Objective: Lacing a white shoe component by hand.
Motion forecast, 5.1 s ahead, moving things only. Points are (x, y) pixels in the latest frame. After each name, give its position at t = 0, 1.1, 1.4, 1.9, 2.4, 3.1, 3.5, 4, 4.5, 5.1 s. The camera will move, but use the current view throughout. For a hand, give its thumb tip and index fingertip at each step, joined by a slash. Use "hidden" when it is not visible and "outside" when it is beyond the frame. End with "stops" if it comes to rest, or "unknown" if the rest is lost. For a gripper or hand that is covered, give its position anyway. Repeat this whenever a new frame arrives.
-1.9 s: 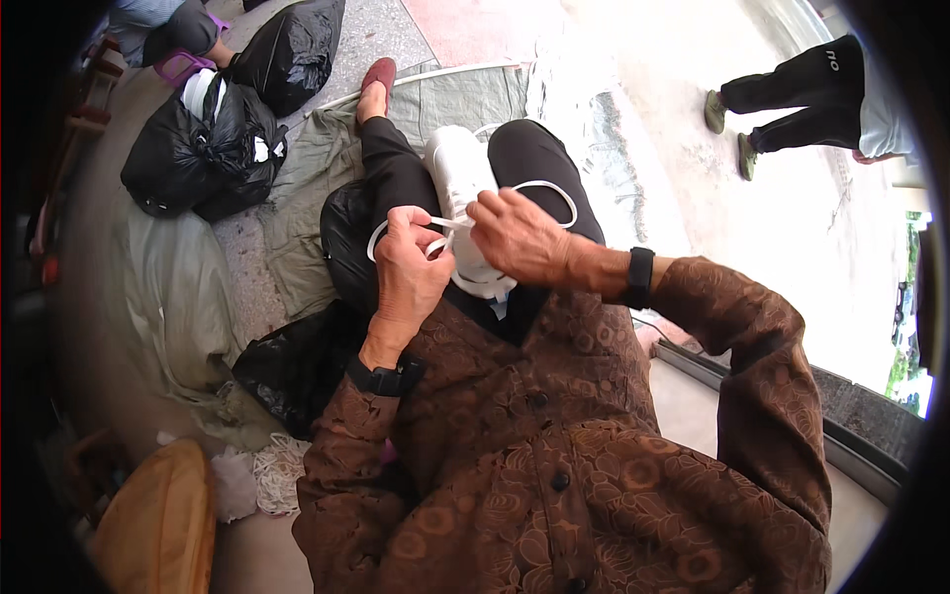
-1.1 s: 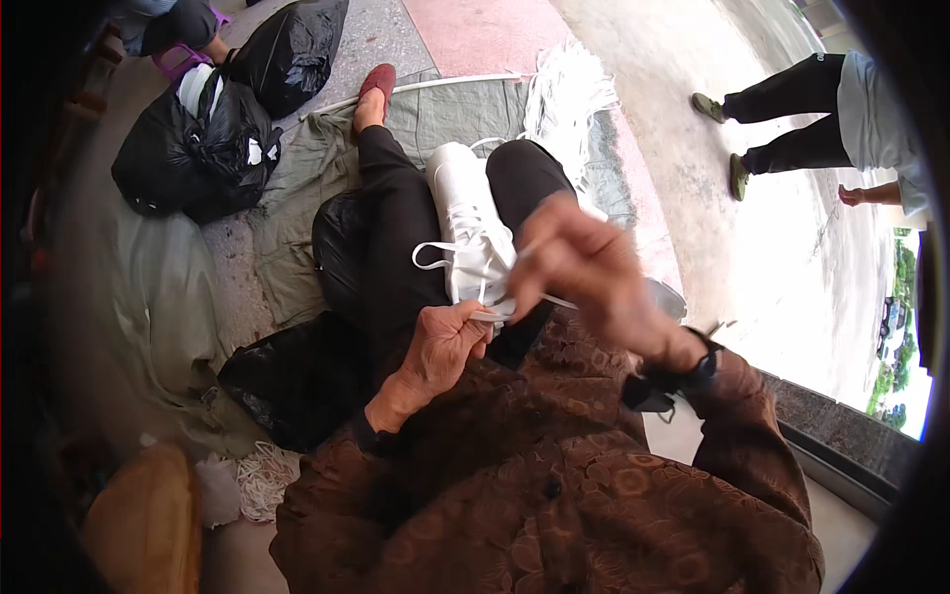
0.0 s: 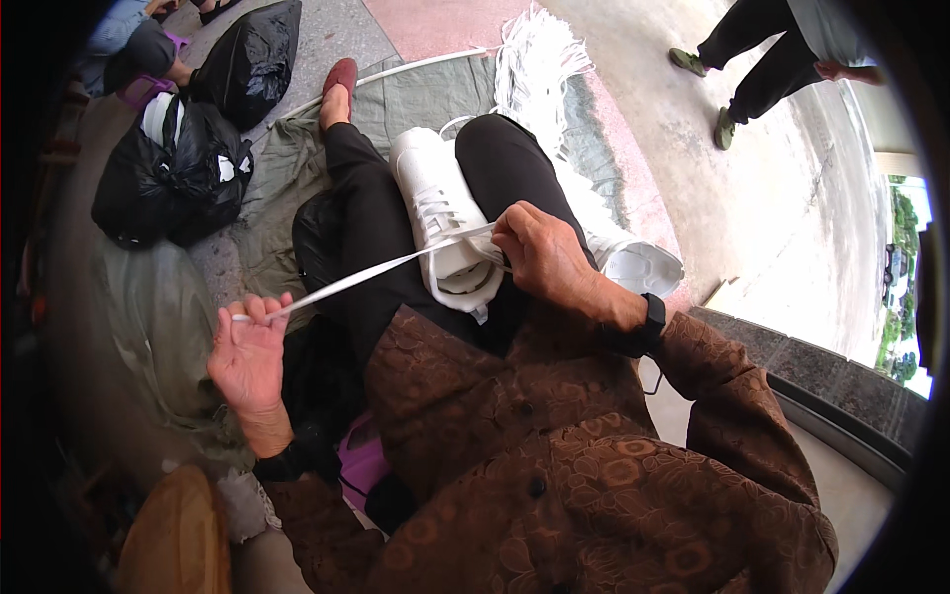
white shoe upper: (444, 220) (433, 201) (432, 205) (439, 214) (442, 217) (443, 212) (451, 214) (451, 230) (440, 215) (444, 219)
flat white shoelace: (423, 251) (442, 244) (441, 248) (439, 234) (431, 248) (456, 242) (448, 240) (453, 240) (438, 235) (482, 331)
left hand: (221, 294)/(241, 327) (410, 270)/(416, 263) (420, 267)/(423, 257) (424, 267)/(419, 246) (418, 268)/(416, 246) (438, 266)/(433, 261) (434, 255)/(435, 259) (359, 252)/(354, 250) (431, 277)/(437, 264) (462, 335)/(459, 337)
right hand: (501, 238)/(504, 233) (453, 298)/(449, 273) (452, 299)/(447, 273) (478, 252)/(481, 233) (479, 238)/(476, 230) (488, 256)/(484, 253) (472, 262)/(479, 259) (489, 149)/(488, 170) (487, 272)/(472, 254) (510, 335)/(517, 321)

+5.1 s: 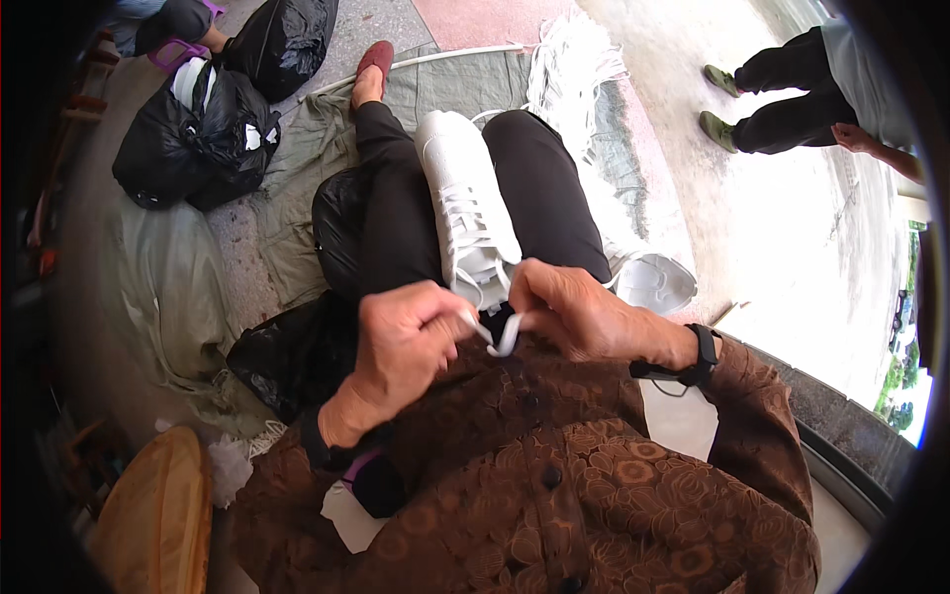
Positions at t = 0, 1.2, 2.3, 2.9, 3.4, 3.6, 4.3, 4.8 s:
white shoe upper: (469, 205) (469, 205) (470, 197) (465, 206) (469, 185) stops
flat white shoelace: (493, 319) (434, 196) (466, 266) (456, 241) (471, 199) stops
left hand: (473, 320)/(470, 322) (425, 226)/(429, 232) (455, 271)/(470, 263) (434, 242)/(414, 218) (451, 253)/(451, 201) (432, 268)/(436, 232) (538, 272)/(549, 253) (626, 294)/(624, 243)
right hand: (520, 326)/(529, 314) (434, 183)/(439, 188) (476, 321)/(474, 309) (492, 256)/(494, 216) (537, 237)/(537, 216) (662, 272)/(679, 251) (638, 295)/(654, 285) (660, 258)/(672, 234)

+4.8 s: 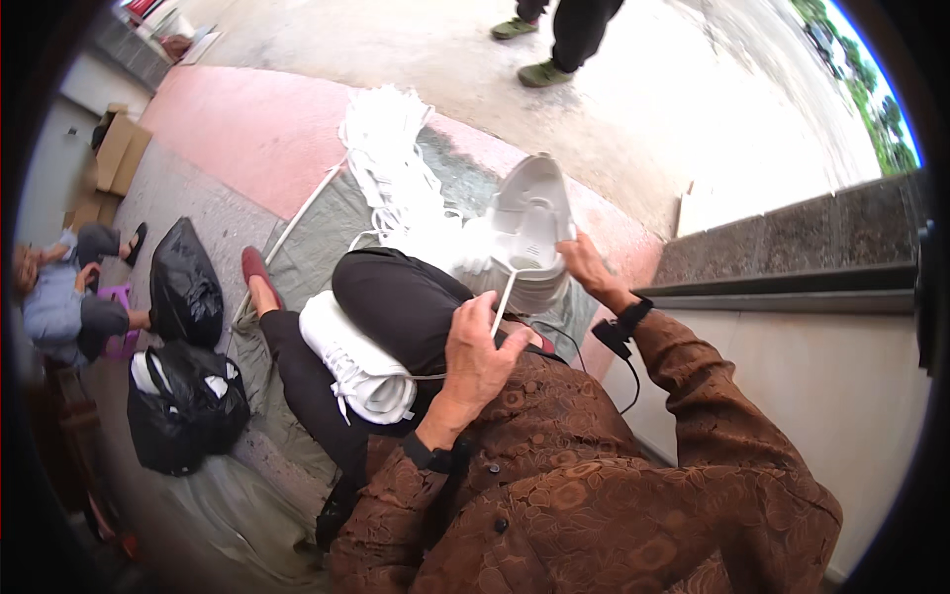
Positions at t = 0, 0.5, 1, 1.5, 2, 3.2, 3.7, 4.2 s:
white shoe upper: (531, 230) (327, 451) (363, 410) (403, 359) (359, 350) stops
white shoe upper: (531, 252) (378, 409) (460, 241) (487, 266) stops
flat white shoelace: hidden hidden hidden hidden hidden (420, 209) (351, 295) (350, 372)
left hand: (517, 337)/(482, 299) (400, 464)/(363, 430) (371, 460)/(362, 423) (402, 424)/(395, 403) (392, 412)/(354, 395) (368, 423)/(353, 413) (286, 399)/(256, 386) (371, 431)/(398, 401)
right hand: (549, 257)/(546, 226) (407, 444)/(370, 388) (533, 253)/(518, 242) (478, 352)/(450, 330) (417, 365)/(393, 338) (433, 225)/(438, 219) (379, 346)/(369, 342) (421, 436)/(407, 444)

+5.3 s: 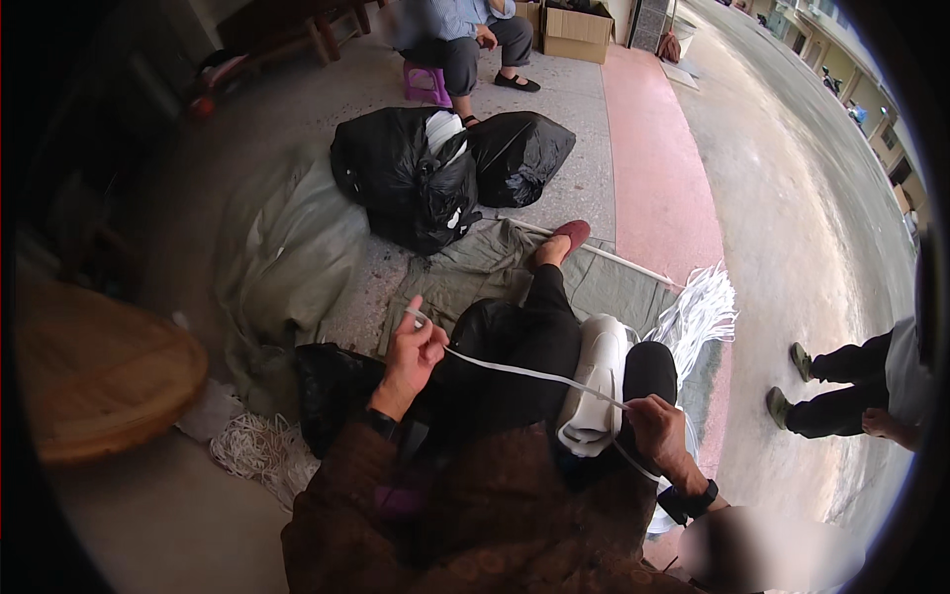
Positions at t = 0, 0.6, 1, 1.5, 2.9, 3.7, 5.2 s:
flat white shoelace: (527, 373) (556, 389) (570, 405) (624, 384) (603, 359) (603, 358) (582, 361)
left hand: (427, 320)/(420, 300) (559, 413)/(572, 424) (517, 376)/(523, 394) (507, 317)/(516, 333) (574, 356)/(569, 349) (581, 359)/(580, 343) (578, 363)/(573, 338)
right hand: (630, 411)/(630, 407) (587, 433)/(590, 427) (647, 441)/(650, 437) (732, 441)/(733, 443) (629, 383)/(634, 380) (624, 373)/(629, 360) (604, 365)/(602, 355)

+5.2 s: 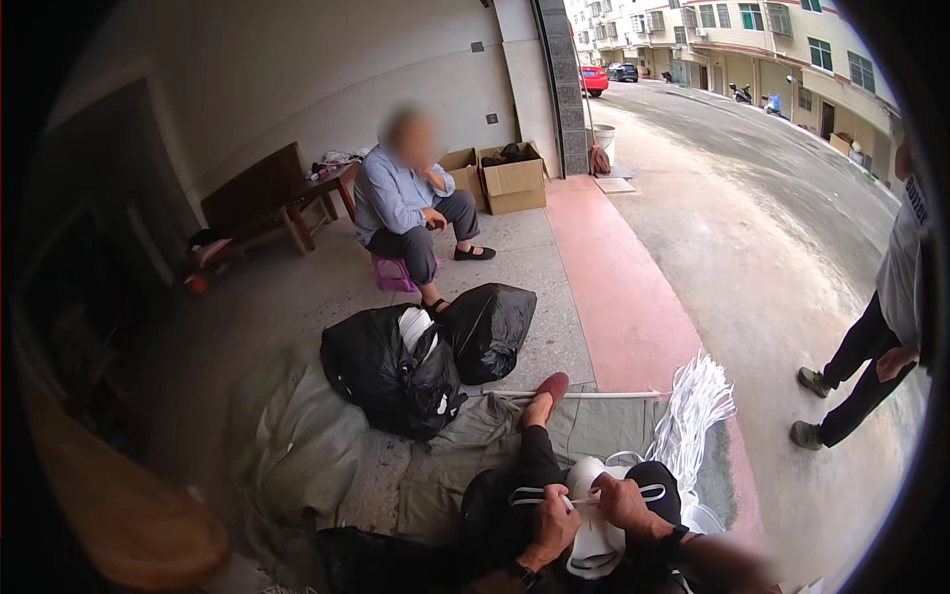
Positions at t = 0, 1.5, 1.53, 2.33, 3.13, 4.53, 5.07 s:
white shoe upper: (592, 520) (592, 517) (593, 516) (612, 513) (599, 508) (599, 514) (602, 516)
flat white shoelace: (579, 500) (579, 504) (580, 503) (596, 512) (594, 503) (589, 504) (591, 496)
left hand: (575, 503)/(564, 485) (574, 522)/(580, 491) (573, 522)/(580, 494) (587, 562)/(595, 550) (600, 511)/(589, 503) (587, 515)/(578, 511) (560, 514)/(570, 529)
right hand: (600, 496)/(596, 489) (579, 519)/(591, 501) (579, 520)/(591, 501) (593, 575)/(600, 555) (604, 524)/(611, 514) (605, 522)/(604, 506) (584, 578)/(583, 573)

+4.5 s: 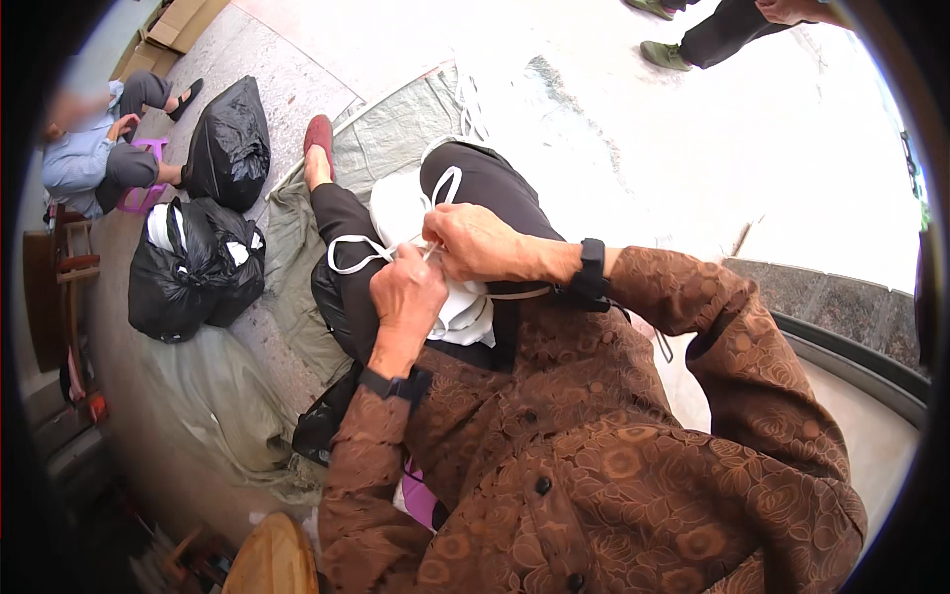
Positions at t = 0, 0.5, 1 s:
white shoe upper: (427, 252) (415, 267) (415, 267)
flat white shoelace: (413, 244) (375, 254) (378, 252)
left hand: (423, 257)/(408, 260) (366, 297)/(395, 304) (392, 280)/(378, 271)
right hand: (449, 253)/(433, 234) (446, 373)/(436, 370) (393, 267)/(408, 268)

